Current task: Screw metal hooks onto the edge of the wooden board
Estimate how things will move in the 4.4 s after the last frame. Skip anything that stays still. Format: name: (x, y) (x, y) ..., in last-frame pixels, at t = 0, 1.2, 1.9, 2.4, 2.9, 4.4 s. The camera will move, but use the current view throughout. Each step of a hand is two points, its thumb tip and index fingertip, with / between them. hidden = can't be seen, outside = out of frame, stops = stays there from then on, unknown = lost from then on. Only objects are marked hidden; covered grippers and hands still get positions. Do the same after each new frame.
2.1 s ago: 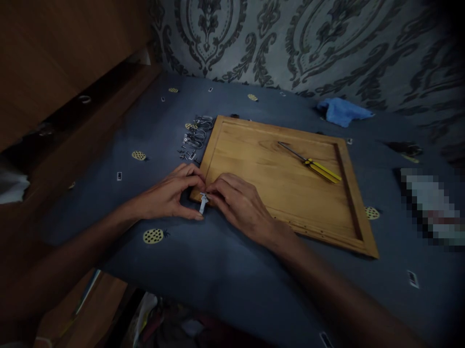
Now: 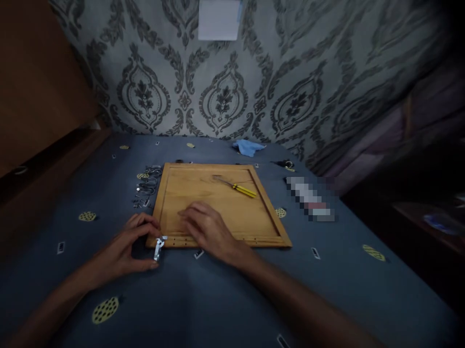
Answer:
yellow and black screwdriver: (239, 188) (203, 197) (185, 261) (184, 263) (184, 262) (173, 269)
right hand: (183, 219)/(178, 216) (192, 192)/(209, 200) (183, 251)/(163, 244) (183, 252)/(164, 245) (184, 250)/(164, 246) (175, 256)/(163, 247)

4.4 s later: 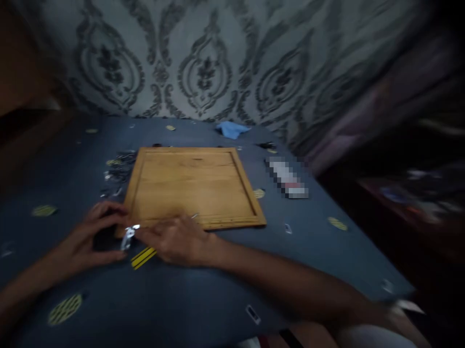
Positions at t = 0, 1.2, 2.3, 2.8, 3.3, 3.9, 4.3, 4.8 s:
yellow and black screwdriver: (149, 254) (166, 250) (147, 219) (143, 210) (111, 189) (125, 192) (125, 192) (123, 195)
left hand: (124, 250)/(133, 222) (135, 251)/(134, 227) (137, 251)/(134, 228) (137, 251)/(135, 227) (136, 251)/(133, 229) (136, 253)/(127, 233) (136, 253)/(129, 233) (136, 251)/(131, 231)
right hand: (151, 241)/(139, 234) (163, 238)/(145, 233) (141, 227)/(140, 228) (130, 218)/(145, 223) (78, 183)/(118, 202) (103, 191)/(135, 205) (104, 191)/(136, 204) (98, 199)/(133, 207)

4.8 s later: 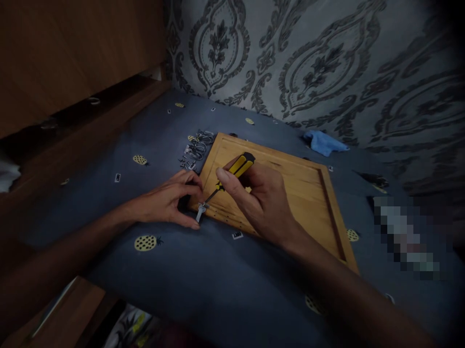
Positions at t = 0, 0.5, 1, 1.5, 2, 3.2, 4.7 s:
yellow and black screwdriver: (232, 174) (228, 172) (227, 175) (244, 176) (236, 178) (239, 176) (244, 176)
left hand: (203, 230)/(198, 208) (201, 229)/(199, 207) (202, 230)/(199, 209) (201, 229)/(202, 206) (201, 229)/(200, 207) (189, 222)/(207, 210) (190, 221)/(206, 208)
right hand: (214, 169)/(231, 189) (207, 181)/(216, 175) (205, 188)/(214, 182) (221, 178)/(232, 175) (215, 184)/(225, 185) (221, 175)/(233, 183) (226, 176)/(233, 179)

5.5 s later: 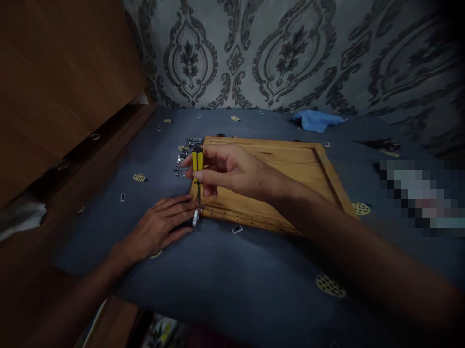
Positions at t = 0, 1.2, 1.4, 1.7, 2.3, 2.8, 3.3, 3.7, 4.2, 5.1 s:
yellow and black screwdriver: (198, 171) (197, 176) (196, 175) (198, 175) (199, 174) (206, 167) (202, 171) (199, 176) (200, 180) (199, 176)
right hand: (189, 179)/(185, 171) (175, 175)/(197, 159) (185, 174)/(178, 163) (178, 173)/(189, 161) (189, 176)/(193, 172) (184, 152)/(211, 153) (182, 163)/(205, 163) (177, 174)/(200, 171) (192, 183)/(206, 184) (188, 181)/(203, 177)

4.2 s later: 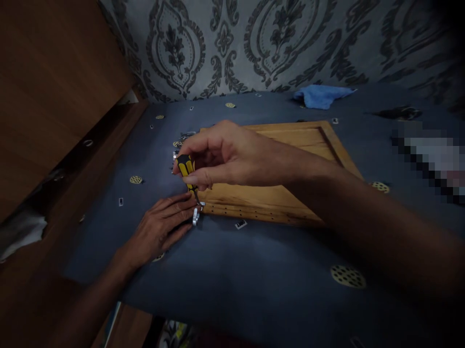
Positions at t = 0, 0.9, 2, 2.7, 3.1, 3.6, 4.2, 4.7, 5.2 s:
yellow and black screwdriver: (190, 178) (190, 173) (188, 173) (191, 173) (190, 174) (187, 175) (186, 175) (194, 163) (191, 168)
right hand: (182, 182)/(196, 181) (178, 181)/(193, 174) (172, 182)/(199, 171) (175, 181)/(191, 168) (173, 180)/(199, 173) (178, 180)/(196, 179) (169, 180)/(199, 170) (180, 166)/(211, 160) (179, 173)/(202, 169)

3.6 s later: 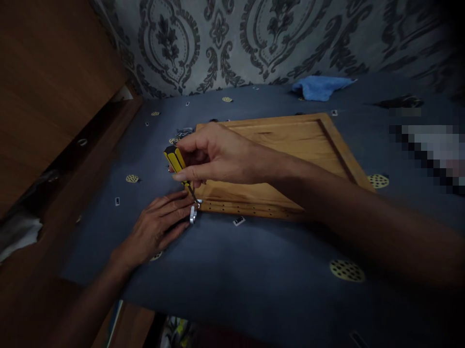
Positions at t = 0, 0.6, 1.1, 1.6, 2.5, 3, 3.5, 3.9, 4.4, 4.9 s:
yellow and black screwdriver: (181, 172) (179, 172) (188, 160) (186, 165) (187, 162) (185, 163) (185, 167) stops
right hand: (171, 178)/(191, 176) (162, 178)/(193, 167) (174, 164)/(205, 156) (173, 171)/(197, 166) (172, 165)/(199, 160) (173, 167)/(195, 165) (173, 173)/(191, 172) (174, 177)/(199, 169) (173, 178)/(188, 173) (177, 167)/(166, 164)

